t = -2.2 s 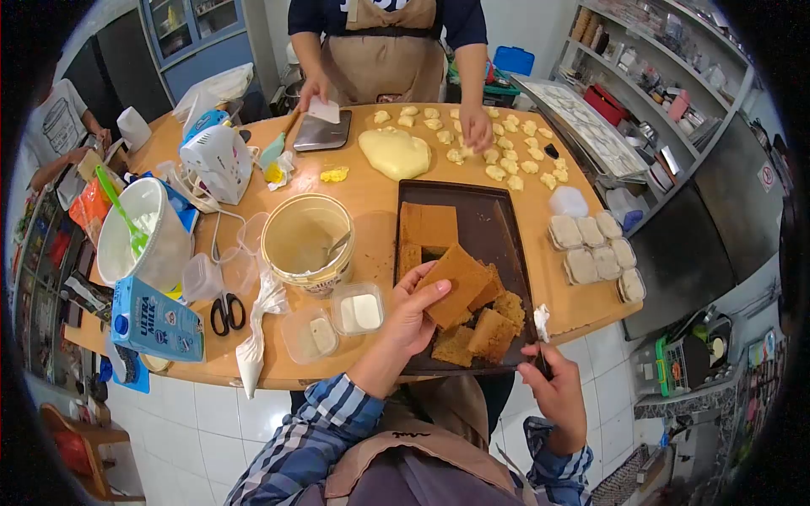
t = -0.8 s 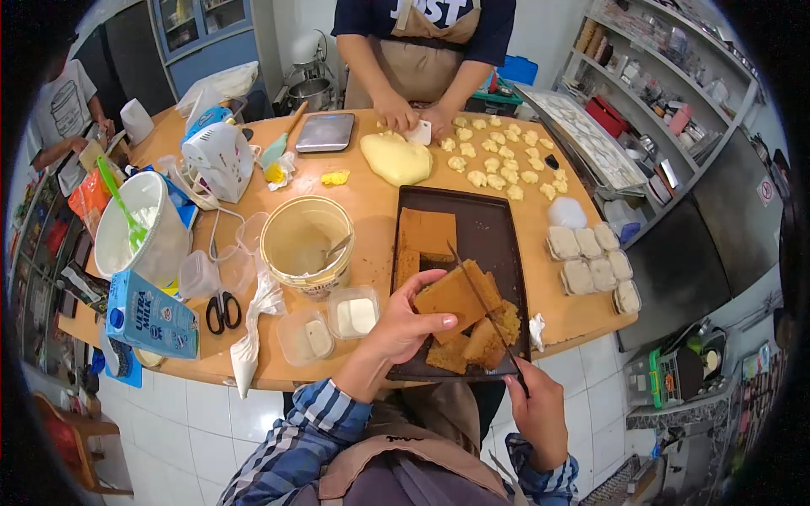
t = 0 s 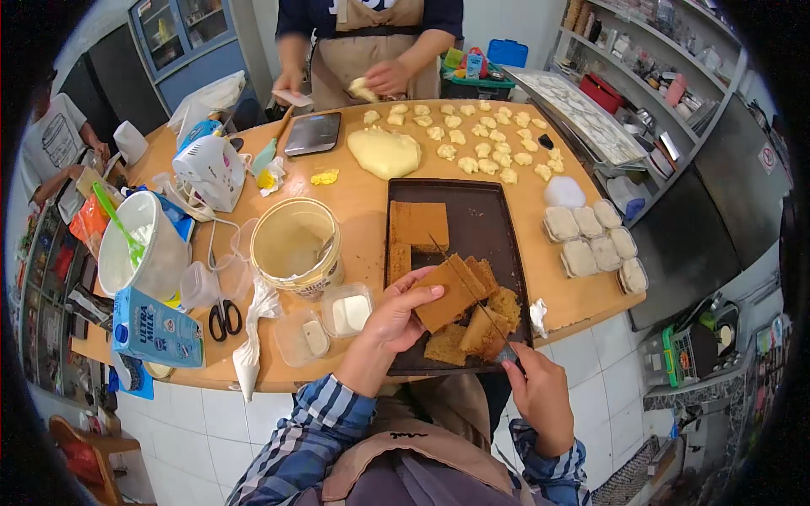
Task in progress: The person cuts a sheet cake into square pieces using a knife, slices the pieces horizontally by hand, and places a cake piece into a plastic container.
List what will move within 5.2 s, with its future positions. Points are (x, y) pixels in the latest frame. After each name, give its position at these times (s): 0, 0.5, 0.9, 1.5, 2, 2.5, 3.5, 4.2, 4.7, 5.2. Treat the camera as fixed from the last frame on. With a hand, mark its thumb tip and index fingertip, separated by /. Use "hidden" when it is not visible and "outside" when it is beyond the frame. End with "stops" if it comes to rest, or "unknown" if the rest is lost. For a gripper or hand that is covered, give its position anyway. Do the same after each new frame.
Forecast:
long serrated knife with black handle: (477, 299) (481, 304) (481, 304) (482, 304) (480, 304) (481, 302) (481, 304) (472, 289) (485, 282) (493, 252)
square brown cake piece: (448, 292) (448, 295) (449, 295) (450, 296) (449, 295) (450, 294) (450, 296) (448, 291) (455, 277) (469, 255)
left hand: (440, 289)/(439, 268) (445, 301)/(444, 267) (446, 303)/(444, 267) (448, 303)/(445, 269) (447, 302)/(445, 268) (449, 300)/(446, 268) (449, 300)/(445, 268) (448, 293)/(443, 268) (455, 276)/(450, 256) (470, 249)/(472, 240)
right hand: (509, 364)/(514, 348) (509, 369)/(515, 351) (511, 371)/(517, 353) (513, 369)/(517, 352) (511, 370)/(516, 352) (510, 368)/(515, 350) (508, 368)/(516, 353) (504, 350)/(511, 336) (515, 338)/(525, 336) (515, 297)/(525, 296)

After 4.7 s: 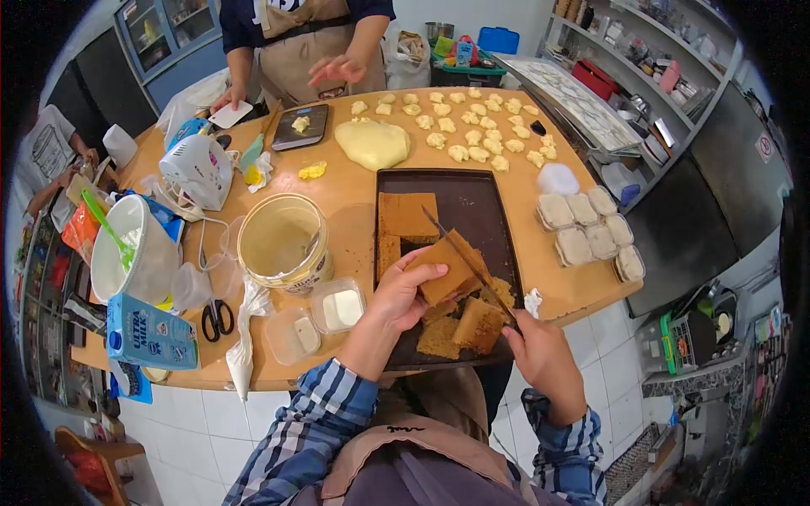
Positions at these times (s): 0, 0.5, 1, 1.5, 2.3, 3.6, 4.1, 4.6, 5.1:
long serrated knife with black handle: (477, 273) (485, 243) (484, 241) (483, 247) (482, 244) (500, 238) (508, 253) (518, 226) (466, 250)
square brown cake piece: (445, 269) (459, 246) (461, 236) (462, 238) (465, 237) (441, 255) (442, 272) (443, 277) (432, 290)
left hand: (445, 268)/(441, 248) (461, 240)/(462, 231) (458, 228)/(460, 221) (461, 234)/(464, 223) (467, 227)/(469, 221) (439, 249)/(444, 232) (419, 254)/(445, 246) (427, 274)/(436, 249) (392, 255)/(446, 257)
right hand: (509, 331)/(519, 329) (508, 288)/(518, 287) (504, 280)/(513, 278) (499, 273)/(506, 272) (492, 270)/(499, 265) (519, 305)/(524, 304) (465, 310)/(484, 286) (450, 307)/(487, 269) (478, 344)/(488, 314)

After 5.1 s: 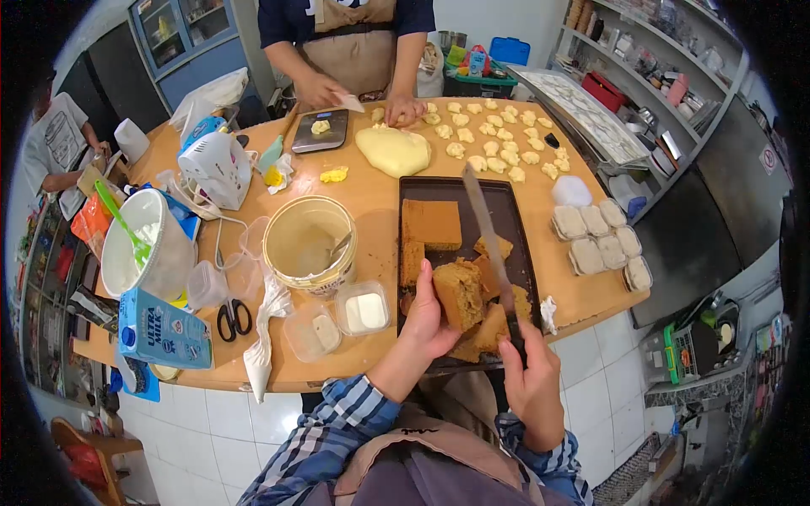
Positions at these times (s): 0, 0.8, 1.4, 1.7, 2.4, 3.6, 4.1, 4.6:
long serrated knife with black handle: (495, 257) (477, 289) (515, 239) (555, 247) (534, 236) (511, 267) (476, 296) (458, 318)
square brown cake piece: (458, 295) (452, 292) (464, 290) (477, 287) (467, 277) (454, 311) (442, 294) (431, 292)
left hand: (421, 260)/(472, 263) (409, 258)/(461, 265) (420, 260)/(478, 261) (414, 271)/(469, 264) (472, 300)/(452, 265) (405, 271)/(467, 281) (396, 265)/(447, 270) (379, 268)/(439, 264)
right hand: (504, 346)/(514, 318) (493, 367)/(503, 343) (469, 325)/(502, 284) (497, 302)/(515, 278) (486, 308)/(501, 281) (481, 328)/(486, 301) (496, 381)/(504, 354) (486, 391)/(494, 366)

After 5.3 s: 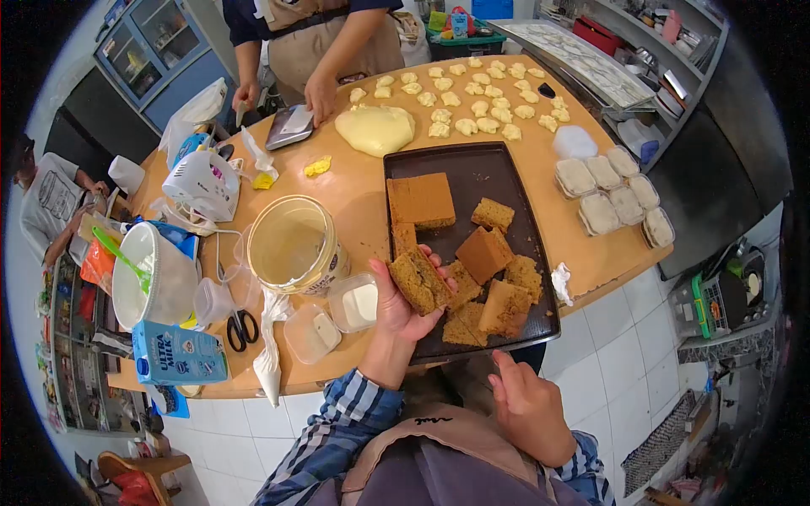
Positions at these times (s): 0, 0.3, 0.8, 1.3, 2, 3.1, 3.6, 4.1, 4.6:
long serrated knife with black handle: (453, 311) (454, 312) (455, 309) (452, 303) (454, 306) (442, 307) (458, 263) (452, 294) (438, 314)
square brown cake piece: (419, 281) (421, 281) (427, 281) (430, 281) (437, 281) (433, 289) (429, 273) (427, 275) (422, 280)
left hand: (357, 263)/(421, 250) (362, 262)/(423, 250) (366, 264)/(427, 251) (371, 262)/(430, 255) (376, 263)/(434, 258) (372, 268)/(440, 257) (373, 260)/(426, 244) (364, 263)/(424, 245) (354, 272)/(421, 253)
right hand: (492, 384)/(497, 355) (490, 383)/(496, 354) (484, 373)/(491, 346) (480, 364)/(488, 338) (476, 356)/(483, 334) (468, 355)/(477, 346) (488, 346)/(495, 326) (491, 376)/(498, 349) (482, 387)/(485, 363)

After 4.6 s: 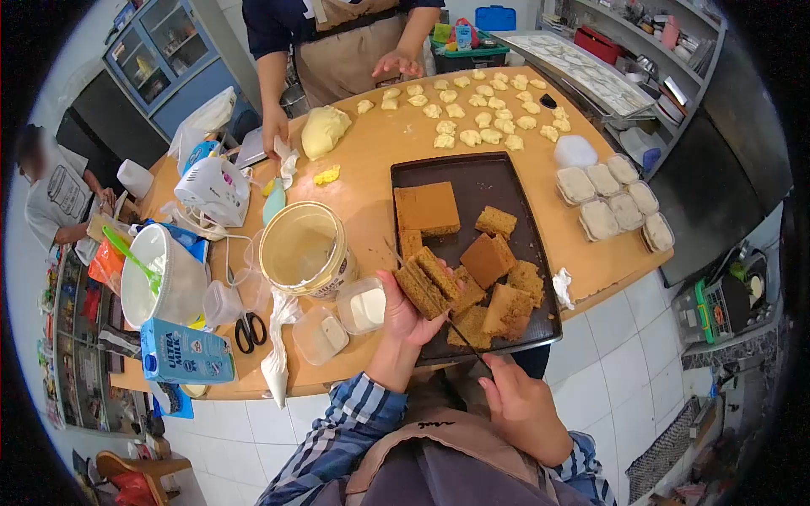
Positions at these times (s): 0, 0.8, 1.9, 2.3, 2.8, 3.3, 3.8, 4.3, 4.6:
square brown cake piece: (428, 282) (424, 283) (429, 282) (430, 281) (430, 279) (435, 280) (435, 281) (444, 281) (443, 280)
left hand: (364, 274)/(427, 257) (362, 275)/(422, 255) (370, 273)/(424, 257) (371, 272)/(430, 258) (369, 268)/(429, 254) (376, 267)/(436, 259) stops
right hand: (486, 385)/(489, 362) (485, 388)/(489, 363) (481, 377)/(484, 353) (477, 369)/(483, 345) (478, 370)/(482, 347) (474, 364)/(480, 345) (470, 361)/(477, 343) (470, 362)/(478, 349) (467, 364)/(478, 350)

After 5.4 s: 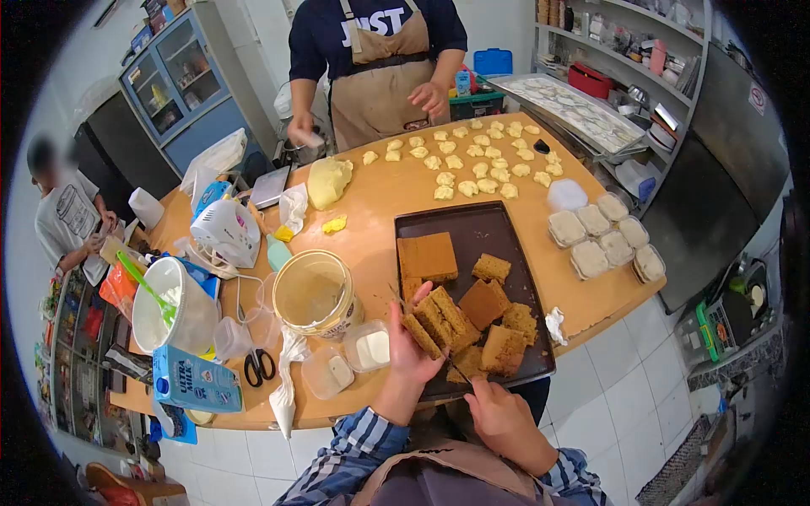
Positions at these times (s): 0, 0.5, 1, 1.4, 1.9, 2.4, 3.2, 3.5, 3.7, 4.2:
long serrated knife with black handle: (439, 349) (440, 348) (439, 349) (438, 348) (436, 344) (437, 346) (434, 344) (444, 329) (483, 302) (541, 350)
square brown cake piece: (440, 324) (439, 323) (437, 325) (437, 325) (438, 324) (437, 324) (431, 322) (437, 323) (442, 319) (463, 322)
left hand: (389, 302)/(426, 283) (409, 309)/(434, 290) (405, 306)/(436, 289) (400, 305)/(434, 289) (395, 302)/(434, 289) (395, 303)/(435, 290) (380, 306)/(429, 292) (387, 301)/(428, 295) (414, 289)/(443, 291) (436, 300)/(451, 298)
right hand: (469, 400)/(477, 392) (470, 400)/(479, 393) (469, 399)/(478, 391) (467, 398)/(478, 392) (467, 395)/(475, 384) (466, 393)/(476, 387) (462, 392)/(470, 381) (472, 387)/(477, 377) (504, 378)/(508, 358) (534, 365)/(539, 347)

